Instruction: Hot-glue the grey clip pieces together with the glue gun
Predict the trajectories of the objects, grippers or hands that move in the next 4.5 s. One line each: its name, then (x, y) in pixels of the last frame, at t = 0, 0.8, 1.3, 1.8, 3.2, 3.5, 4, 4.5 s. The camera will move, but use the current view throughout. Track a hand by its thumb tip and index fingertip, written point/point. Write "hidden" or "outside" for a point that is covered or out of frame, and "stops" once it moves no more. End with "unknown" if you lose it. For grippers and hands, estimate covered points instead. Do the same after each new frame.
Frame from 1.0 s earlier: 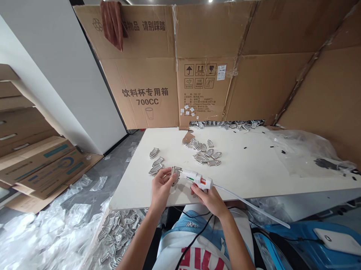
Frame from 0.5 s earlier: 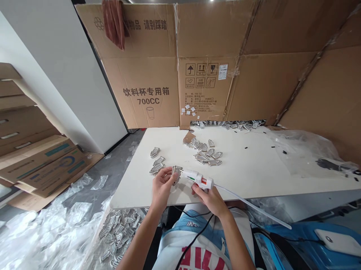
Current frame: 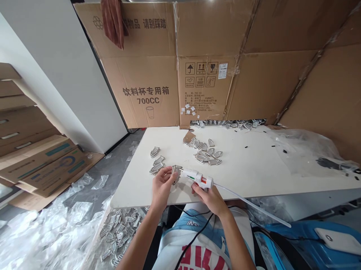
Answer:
grey fish-shaped clip piece: (176, 174) (176, 174) (175, 173) (174, 174) (155, 186) (149, 184) (143, 182) (143, 182)
left hand: (178, 172)/(173, 169) (178, 172)/(173, 169) (178, 171)/(172, 169) (177, 171)/(171, 169) (163, 189)/(159, 184) (157, 182)/(152, 180) (151, 180)/(146, 181) (166, 189)/(161, 191)

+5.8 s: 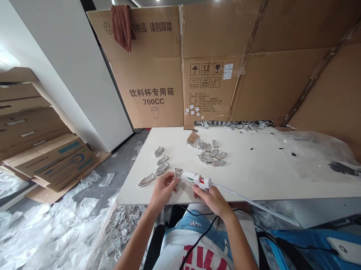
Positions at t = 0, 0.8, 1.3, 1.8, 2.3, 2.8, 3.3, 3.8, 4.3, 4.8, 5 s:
white hot glue gun: (198, 180) (199, 181) (199, 181) (199, 181) (198, 179) (203, 178) (204, 177) (204, 178) (200, 180) stops
left hand: (181, 177)/(181, 178) (181, 177)/(181, 179) (181, 178)/(181, 179) (181, 177)/(180, 180) (179, 177)/(179, 177) (179, 176)/(177, 175) (178, 176)/(172, 176) (179, 176)/(174, 173) stops

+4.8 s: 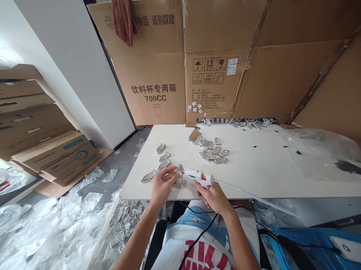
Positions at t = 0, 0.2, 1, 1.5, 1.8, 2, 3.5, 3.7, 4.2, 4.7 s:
white hot glue gun: (200, 178) (200, 178) (194, 180) (210, 173) (208, 171) (207, 169) (209, 171) stops
grey fish-shaped clip piece: (180, 174) (180, 174) (177, 173) (180, 173) (183, 178) (185, 180) (193, 188) stops
left hand: (181, 173)/(177, 168) (181, 173)/(178, 169) (179, 174)/(176, 167) (181, 172)/(178, 169) (184, 175)/(182, 175) (186, 178)/(183, 177) (184, 174)/(181, 180) (188, 178)/(184, 184) (193, 187)/(190, 189) (190, 185)/(190, 188)
right hand: (194, 182)/(199, 192) (195, 183)/(199, 192) (194, 185)/(194, 187) (201, 178)/(201, 183) (200, 176)/(199, 178) (197, 173)/(197, 176) (197, 177)/(200, 177) stops

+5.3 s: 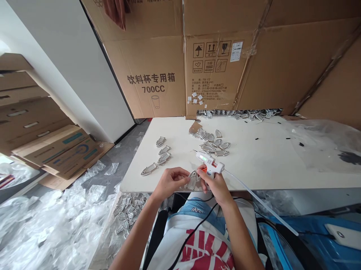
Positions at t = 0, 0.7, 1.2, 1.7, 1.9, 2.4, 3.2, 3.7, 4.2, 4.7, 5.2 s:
grey fish-shaped clip piece: (192, 180) (192, 175) (190, 174) (190, 179) (190, 178) (190, 178) (190, 177) (193, 174) (194, 172) stops
left hand: (192, 178)/(191, 178) (191, 175)/(188, 171) (192, 176)/(188, 168) (188, 169)/(186, 175) (188, 169)/(185, 175) (185, 168)/(182, 173) (177, 163)/(175, 168) (185, 168)/(183, 173) (181, 168)/(179, 180) (184, 168)/(182, 172) (188, 171)/(181, 184)

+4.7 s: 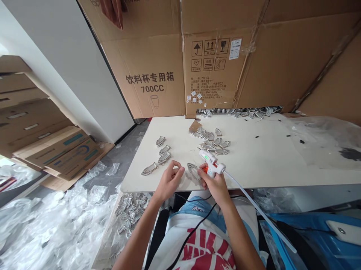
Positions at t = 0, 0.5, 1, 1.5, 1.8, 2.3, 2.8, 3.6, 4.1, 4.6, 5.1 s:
left hand: (184, 167)/(182, 171) (187, 170)/(181, 183) (179, 167)/(176, 177) (188, 170)/(183, 183) (189, 174)/(187, 185) (188, 170)/(186, 174) (187, 173)/(182, 186) (189, 173)/(185, 182) (188, 173)/(182, 177) (187, 172)/(177, 184) (187, 170)/(176, 179)

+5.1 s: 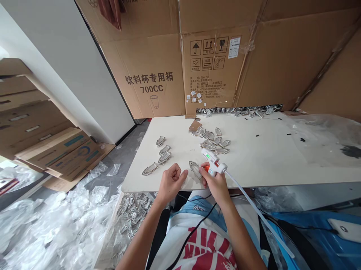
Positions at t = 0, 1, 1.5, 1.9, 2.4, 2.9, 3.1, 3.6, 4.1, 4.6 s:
left hand: (188, 170)/(176, 179) (153, 172)/(149, 167) (141, 183)/(128, 196) (140, 163)/(143, 171) (150, 168)/(148, 170) (149, 167)/(148, 171) (148, 167)/(148, 171) (149, 166)/(148, 171) (147, 166)/(144, 171) (133, 165)/(134, 174)

